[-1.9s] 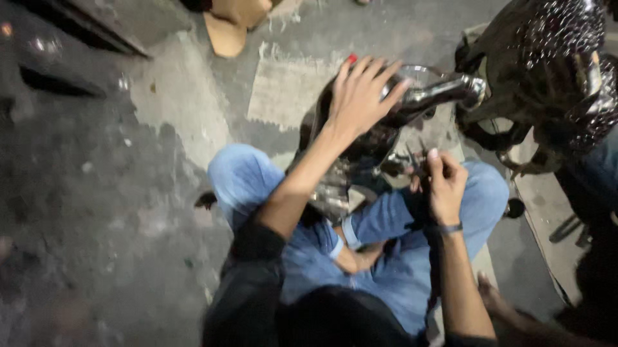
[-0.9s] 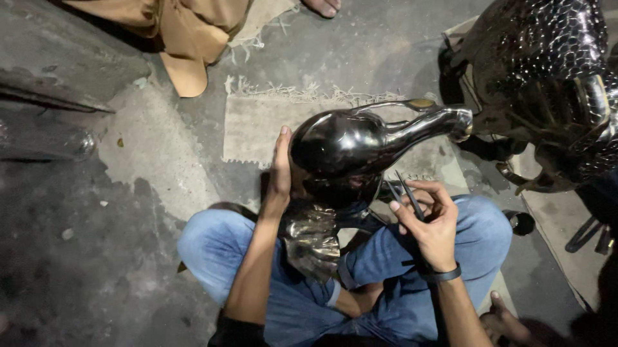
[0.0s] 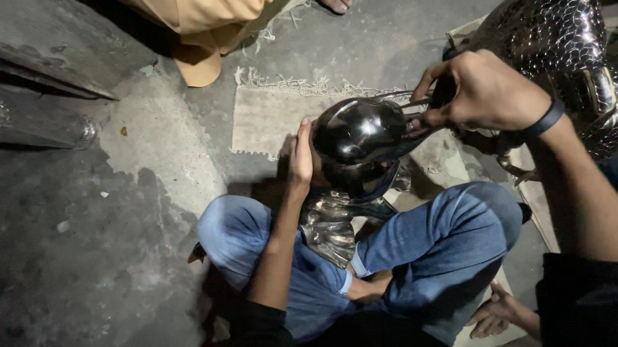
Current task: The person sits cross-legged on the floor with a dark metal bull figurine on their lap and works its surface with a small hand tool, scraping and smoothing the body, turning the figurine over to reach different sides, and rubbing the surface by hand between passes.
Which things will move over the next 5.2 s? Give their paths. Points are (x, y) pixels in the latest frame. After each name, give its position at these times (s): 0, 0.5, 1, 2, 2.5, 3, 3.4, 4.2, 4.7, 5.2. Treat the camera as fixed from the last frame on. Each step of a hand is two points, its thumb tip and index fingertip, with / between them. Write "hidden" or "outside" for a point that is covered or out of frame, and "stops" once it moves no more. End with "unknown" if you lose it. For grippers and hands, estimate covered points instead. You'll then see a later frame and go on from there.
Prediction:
small two-pronged metal hand tool: (421, 108) (415, 104) (411, 101) (405, 118) (402, 128) (416, 137) (422, 119) (394, 113) (403, 106) (532, 190)
left hand: (303, 123)/(319, 118) (305, 122)/(324, 121) (305, 122)/(320, 122) (308, 125)/(318, 122) (309, 128)/(323, 131) (309, 132)/(324, 128) (306, 131)/(322, 124) (307, 135)/(312, 126) (302, 122)/(312, 135) (139, 240)/(139, 233)
right hand: (424, 121)/(422, 96) (419, 114)/(413, 91) (419, 102)/(406, 100) (386, 159)/(383, 148) (402, 149)/(405, 127) (414, 163)/(406, 130) (440, 124)/(413, 104) (400, 90)/(402, 86) (413, 103)/(406, 87) (530, 182)/(534, 173)

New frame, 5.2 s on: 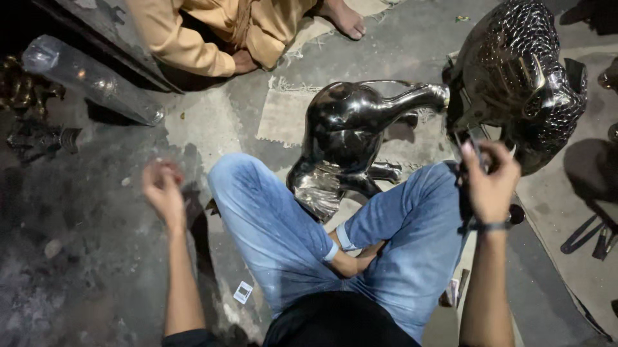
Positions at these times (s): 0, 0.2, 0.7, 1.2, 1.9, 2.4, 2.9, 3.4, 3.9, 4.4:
dark glossy metal animal figurine with large ears: (346, 135) (346, 135) (346, 135) (346, 135) (344, 136) (342, 131) (339, 125) (332, 121) (330, 118) (334, 130)
small two-pronged metal hand tool: (471, 152) (485, 164) (491, 152) (512, 165) (469, 185) (440, 199) (425, 188) (331, 180) (344, 190) (333, 209)
left hand: (170, 166)/(171, 162) (215, 194)/(212, 188) (224, 191)/(220, 190) (226, 186)/(224, 192) (221, 184)/(219, 191) (227, 197)/(229, 208) (231, 201)/(234, 214) (226, 194)/(229, 206) (219, 184)/(223, 195) (224, 199)/(227, 205)
right hand: (467, 143)/(475, 140) (473, 158)/(487, 158) (474, 152)/(492, 147) (500, 159)/(508, 157) (526, 218)/(535, 219) (424, 197)/(434, 191) (405, 186)/(412, 180) (330, 188)/(331, 171) (328, 192)/(335, 178) (318, 214)/(331, 206)

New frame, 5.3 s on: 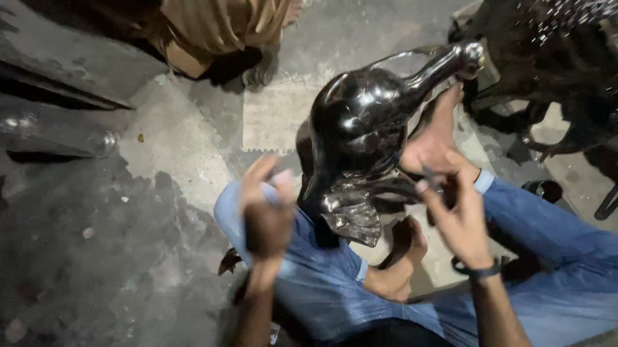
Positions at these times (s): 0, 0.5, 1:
small two-pronged metal hand tool: (435, 183) (442, 173) (394, 118)
left hand: (287, 179)/(279, 162) (385, 101)/(381, 68) (357, 121)/(321, 83)
right hand: (421, 189)/(435, 166) (433, 172)/(438, 162) (392, 130)/(404, 108)

